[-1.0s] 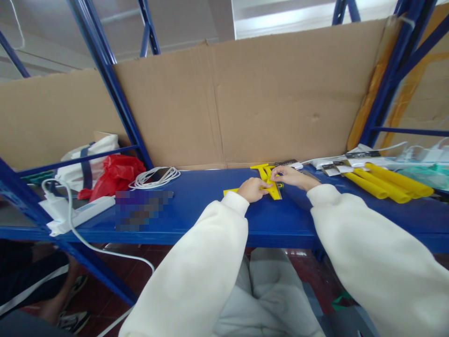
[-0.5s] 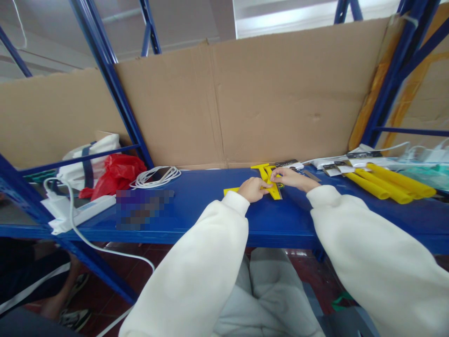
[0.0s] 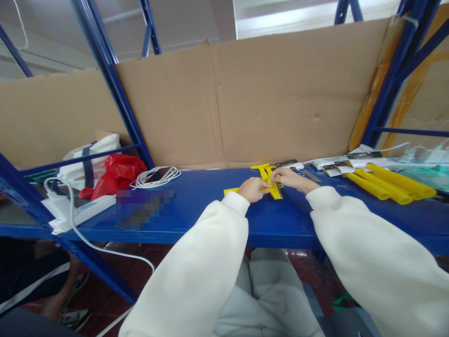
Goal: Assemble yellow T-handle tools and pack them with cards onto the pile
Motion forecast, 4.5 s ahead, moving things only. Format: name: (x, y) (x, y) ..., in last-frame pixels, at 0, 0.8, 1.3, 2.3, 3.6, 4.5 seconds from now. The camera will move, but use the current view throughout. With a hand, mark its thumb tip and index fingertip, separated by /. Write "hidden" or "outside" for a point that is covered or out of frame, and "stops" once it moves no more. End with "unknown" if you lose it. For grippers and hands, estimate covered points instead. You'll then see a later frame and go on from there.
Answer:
yellow T-handle scraper: (258, 190) (258, 188) (258, 186) (255, 185) (248, 187) (250, 189)
left hand: (268, 192)/(272, 186) (267, 188)/(271, 182) (264, 184)/(269, 176) (259, 182)/(263, 171) (257, 177)/(257, 175) (263, 181)/(263, 179)
right hand: (273, 180)/(271, 181) (273, 172)/(273, 170) (266, 182)/(269, 180) (301, 171)/(297, 169) (291, 178)/(293, 179) (263, 177)/(267, 177)

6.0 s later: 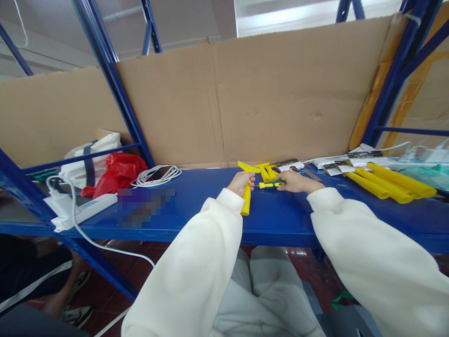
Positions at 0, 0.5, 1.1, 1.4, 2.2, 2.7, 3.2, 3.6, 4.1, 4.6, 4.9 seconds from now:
green and yellow screwdriver: (270, 184) (276, 169) (279, 162) stops
right hand: (276, 190)/(274, 183) (276, 159)/(282, 162) (284, 149)/(289, 155) (284, 149)/(289, 155) (283, 150)/(288, 155) (279, 154)/(281, 152) (281, 152)/(288, 161) (284, 148)/(287, 157) stops

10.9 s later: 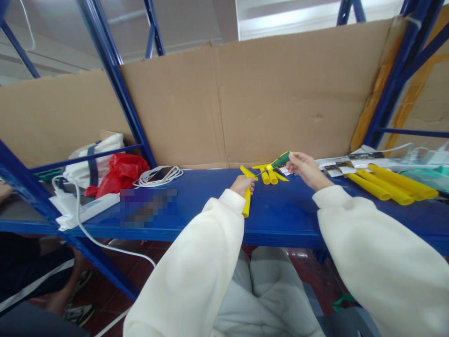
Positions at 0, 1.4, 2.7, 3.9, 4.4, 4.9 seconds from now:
green and yellow screwdriver: (279, 162) (279, 164) (280, 163) (265, 186) stops
left hand: (255, 181)/(256, 179) (256, 180)/(256, 179) (253, 180)/(256, 179) (254, 179)/(257, 178) (255, 179)/(257, 178) (257, 180)/(256, 169)
right hand: (285, 152)/(287, 157) (284, 152)/(291, 160) (287, 150)/(294, 156) (270, 185)/(276, 184) (304, 177)/(298, 174) (293, 176)/(291, 173)

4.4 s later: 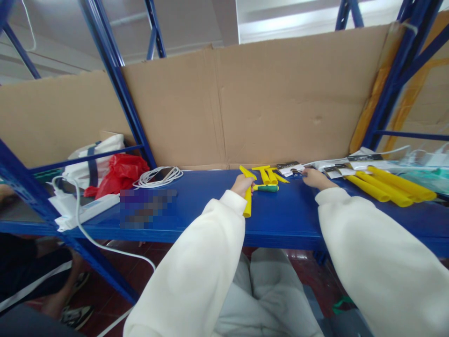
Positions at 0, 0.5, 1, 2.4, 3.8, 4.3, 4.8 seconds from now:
yellow T-handle scraper: (248, 190) (250, 190) (258, 187) (260, 185) (261, 183) (258, 185) (257, 188)
left hand: (255, 180)/(257, 179) (257, 181)/(256, 170) (259, 185)/(266, 177) (262, 185)/(270, 180) (262, 184)/(270, 177) (261, 183)/(271, 175) (268, 175)/(262, 163)
right hand: (303, 179)/(298, 175) (293, 177)/(290, 175) (293, 178)/(290, 179) (271, 179)/(273, 181) (274, 176)/(272, 180) (292, 172)/(288, 173) (303, 178)/(298, 176)

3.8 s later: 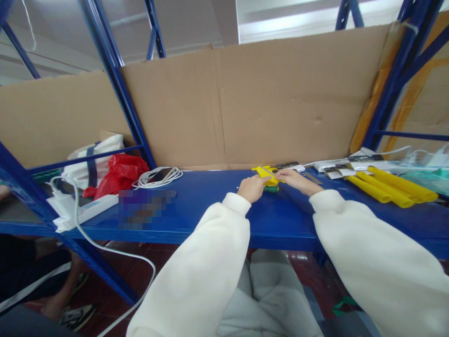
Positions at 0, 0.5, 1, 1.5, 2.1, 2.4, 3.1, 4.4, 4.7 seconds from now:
yellow T-handle scraper: (261, 183) (258, 185) (257, 188) (259, 191) (258, 192) (259, 192) (259, 193) (252, 190) (252, 190)
green and yellow screwdriver: (270, 189) (270, 189) (270, 189) (270, 189) (270, 189) (270, 189) (270, 189) (280, 168) (282, 164)
left hand: (262, 185)/(270, 178) (261, 183)/(271, 175) (268, 176)/(262, 163) (269, 179)/(267, 169) (268, 179)/(266, 171) (268, 179)/(266, 171) (272, 180)/(269, 173) (257, 178)/(252, 172) (257, 178)/(251, 173)
right hand: (275, 177)/(273, 181) (293, 172)/(288, 173) (303, 179)/(299, 176) (302, 178)/(298, 181) (300, 179)/(294, 181) (277, 171)/(280, 168) (267, 171)/(274, 169) (282, 156)/(288, 164) (288, 151)/(292, 162)

